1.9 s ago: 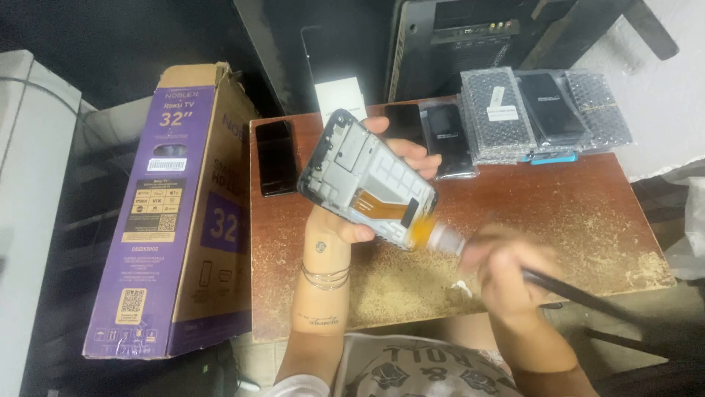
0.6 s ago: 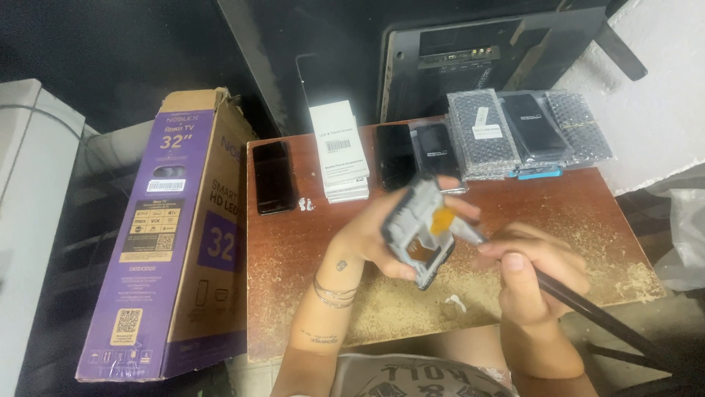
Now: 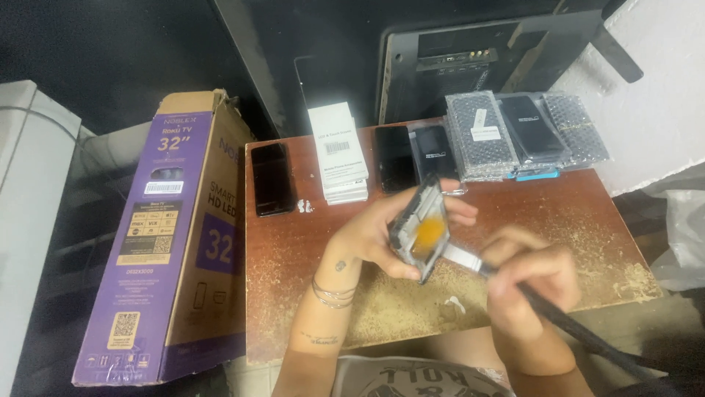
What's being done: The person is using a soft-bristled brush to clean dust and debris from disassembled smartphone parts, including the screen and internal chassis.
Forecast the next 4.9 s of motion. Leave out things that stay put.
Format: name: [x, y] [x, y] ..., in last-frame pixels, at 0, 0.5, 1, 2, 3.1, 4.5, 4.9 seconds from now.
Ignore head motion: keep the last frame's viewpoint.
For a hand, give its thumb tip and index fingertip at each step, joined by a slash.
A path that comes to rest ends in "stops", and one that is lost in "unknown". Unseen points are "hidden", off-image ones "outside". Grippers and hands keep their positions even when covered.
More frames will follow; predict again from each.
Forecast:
long black brush with yellow bristles: [536, 301] [516, 328] [562, 268] [572, 269] [533, 275] [540, 248] [546, 251]
phone screen assembly with silver back: [420, 229] [413, 233] [424, 230] [418, 240] [368, 198] [381, 237] [361, 228]
left hand: [421, 278]/[459, 188] [411, 282]/[449, 187] [416, 279]/[441, 189] [408, 286]/[436, 199] [368, 239]/[378, 148] [356, 279]/[415, 178] [333, 273]/[385, 170]
right hand: [494, 278]/[503, 275] [482, 293]/[479, 291] [528, 237]/[531, 229] [521, 252]/[497, 255] [489, 255]/[476, 248] [493, 230]/[474, 217] [491, 232]/[476, 235]

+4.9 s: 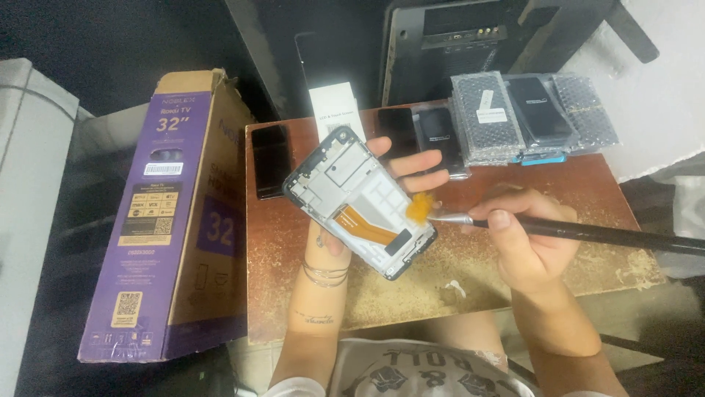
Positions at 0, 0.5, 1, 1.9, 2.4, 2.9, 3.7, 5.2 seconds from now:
long black brush with yellow bristles: [551, 228] [561, 230] [560, 217] [518, 189] [517, 191] [517, 190] [516, 199] [498, 225]
phone screen assembly with silver back: [360, 203] [374, 200] [349, 188] [276, 146] [275, 145] [276, 149] [276, 157] [276, 157]
left hand: [331, 249]/[386, 144] [351, 157]/[398, 146] [328, 178]/[366, 131] [294, 156]/[266, 148] [293, 156]/[266, 148] [300, 151]/[245, 137] [428, 143]/[395, 112] [357, 152]/[400, 90]
right hand: [495, 209]/[479, 213] [507, 212]/[492, 215] [495, 208]/[485, 214] [458, 180]/[453, 187] [455, 182]/[451, 188] [450, 184]/[451, 186] [457, 185]/[455, 194] [457, 205]/[449, 197]

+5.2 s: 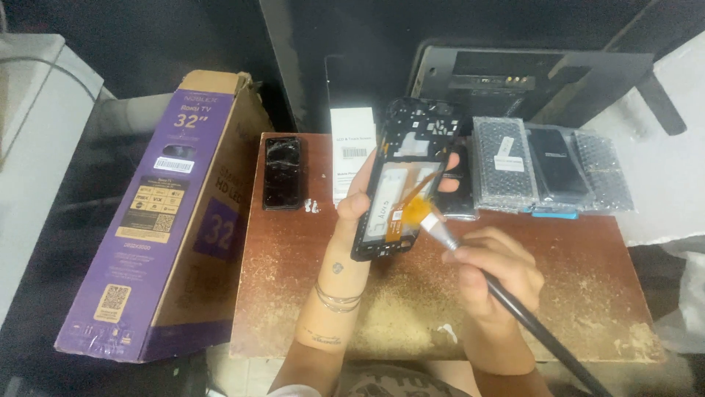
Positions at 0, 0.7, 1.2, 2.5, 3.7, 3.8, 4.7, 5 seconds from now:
long black brush with yellow bristles: [507, 300] [518, 284] [538, 299] [552, 258] [559, 263] [548, 274] [531, 274] [566, 265]
phone screen assembly with black frame: [405, 179] [434, 185] [455, 190] [463, 190] [465, 188] [461, 182] [433, 176] [448, 184]
left hand: [368, 198]/[422, 135] [401, 215]/[433, 144] [416, 213]/[452, 164] [431, 214]/[453, 159] [435, 215]/[453, 160] [431, 210]/[447, 153] [416, 221]/[411, 155] [419, 232]/[426, 165]
right hand: [466, 271]/[458, 256] [485, 258]/[480, 240] [487, 274]/[468, 267] [509, 244]/[486, 244] [518, 241]/[496, 239] [497, 253]/[475, 250] [473, 241]/[464, 234] [537, 234]/[559, 227]

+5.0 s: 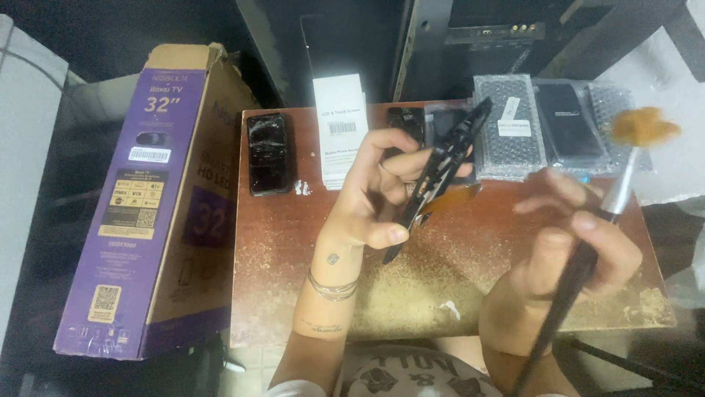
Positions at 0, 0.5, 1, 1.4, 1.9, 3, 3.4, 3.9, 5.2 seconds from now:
long black brush with yellow bristles: [578, 265] [500, 310] [504, 292] [534, 283] [519, 285] [488, 282] [507, 283] [549, 305] [605, 276]
phone screen assembly with black frame: [438, 176] [352, 147] [406, 196] [422, 195] [436, 218] [421, 166] [430, 173] [440, 179] [469, 189]
left hand: [407, 232]/[413, 154] [334, 192]/[352, 99] [387, 259]/[359, 171] [406, 271]/[379, 171] [415, 282]/[396, 185] [395, 234]/[374, 160] [403, 235]/[393, 161] [417, 238]/[405, 162] [441, 245]/[435, 176]
right hand: [544, 229]/[570, 221] [459, 297]/[461, 299] [449, 272]/[419, 262] [461, 267]/[444, 265] [454, 245]/[450, 248] [444, 242]/[441, 229] [469, 245]/[465, 232] [501, 253]/[502, 242] [575, 244]/[559, 238]

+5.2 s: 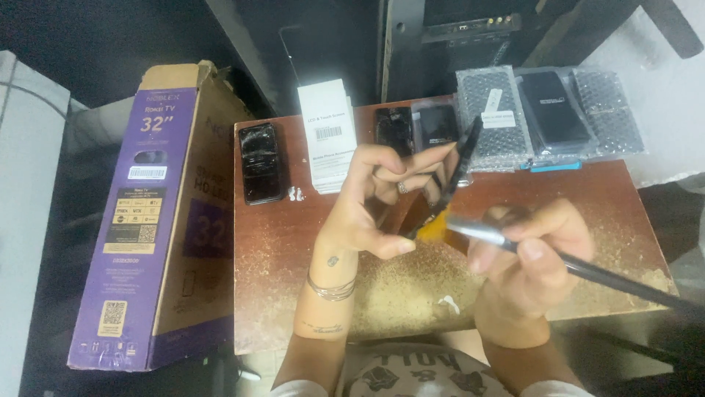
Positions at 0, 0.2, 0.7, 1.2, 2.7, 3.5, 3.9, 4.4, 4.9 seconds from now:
long black brush with yellow bristles: [567, 262] [564, 268] [553, 265] [579, 272] [508, 288] [650, 273] [649, 283] [585, 296] [557, 292]
phone screen assembly with black frame: [435, 187] [429, 196] [432, 189] [441, 195] [414, 174] [429, 213] [428, 219] [429, 193] [414, 177]
left hand: [414, 243]/[402, 177] [409, 248]/[394, 184] [410, 249]/[396, 185] [420, 257]/[406, 181] [381, 216]/[389, 156] [408, 251]/[407, 196] [406, 256]/[406, 201] [410, 245]/[399, 178] [406, 225]/[384, 168]
right hand: [537, 233]/[524, 229] [523, 237]/[512, 233] [527, 236]/[521, 229] [547, 239]/[534, 229] [465, 255]/[462, 245] [634, 253]/[580, 258] [623, 243]/[582, 256] [571, 273]/[544, 248] [533, 265]/[513, 248]

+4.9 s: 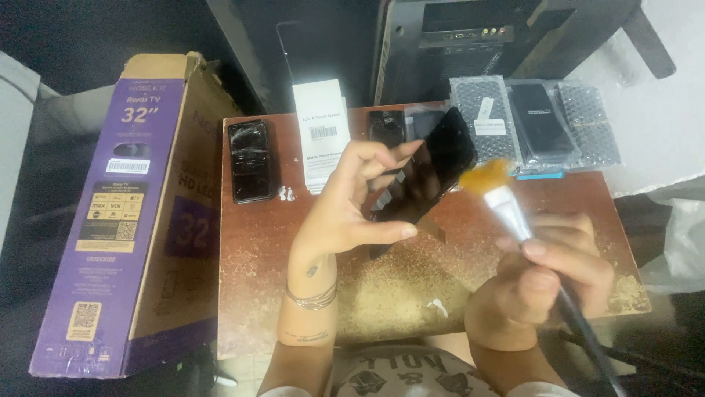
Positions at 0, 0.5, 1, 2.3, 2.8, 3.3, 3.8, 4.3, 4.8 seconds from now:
long black brush with yellow bristles: [562, 298] [609, 267] [563, 266] [520, 286] [503, 251] [496, 269] [469, 254] [481, 246] [464, 269]
phone screen assembly with black frame: [422, 180] [395, 189] [397, 172] [320, 131] [308, 135] [306, 142] [337, 161] [318, 150] [317, 150]
left hand: [412, 228]/[391, 169] [350, 212]/[389, 167] [353, 193]/[417, 134] [314, 154]/[290, 111] [303, 160]/[271, 119] [350, 170]/[261, 151] [359, 203]/[286, 123] [261, 204]/[330, 110] [261, 188]/[346, 108]
right hand: [540, 271]/[517, 253] [599, 253]/[563, 230] [530, 234]/[497, 224] [490, 254]/[464, 243] [467, 208]/[451, 203] [467, 234]/[456, 228] [433, 198]/[446, 199] [418, 186]/[437, 170] [428, 221]/[421, 220]

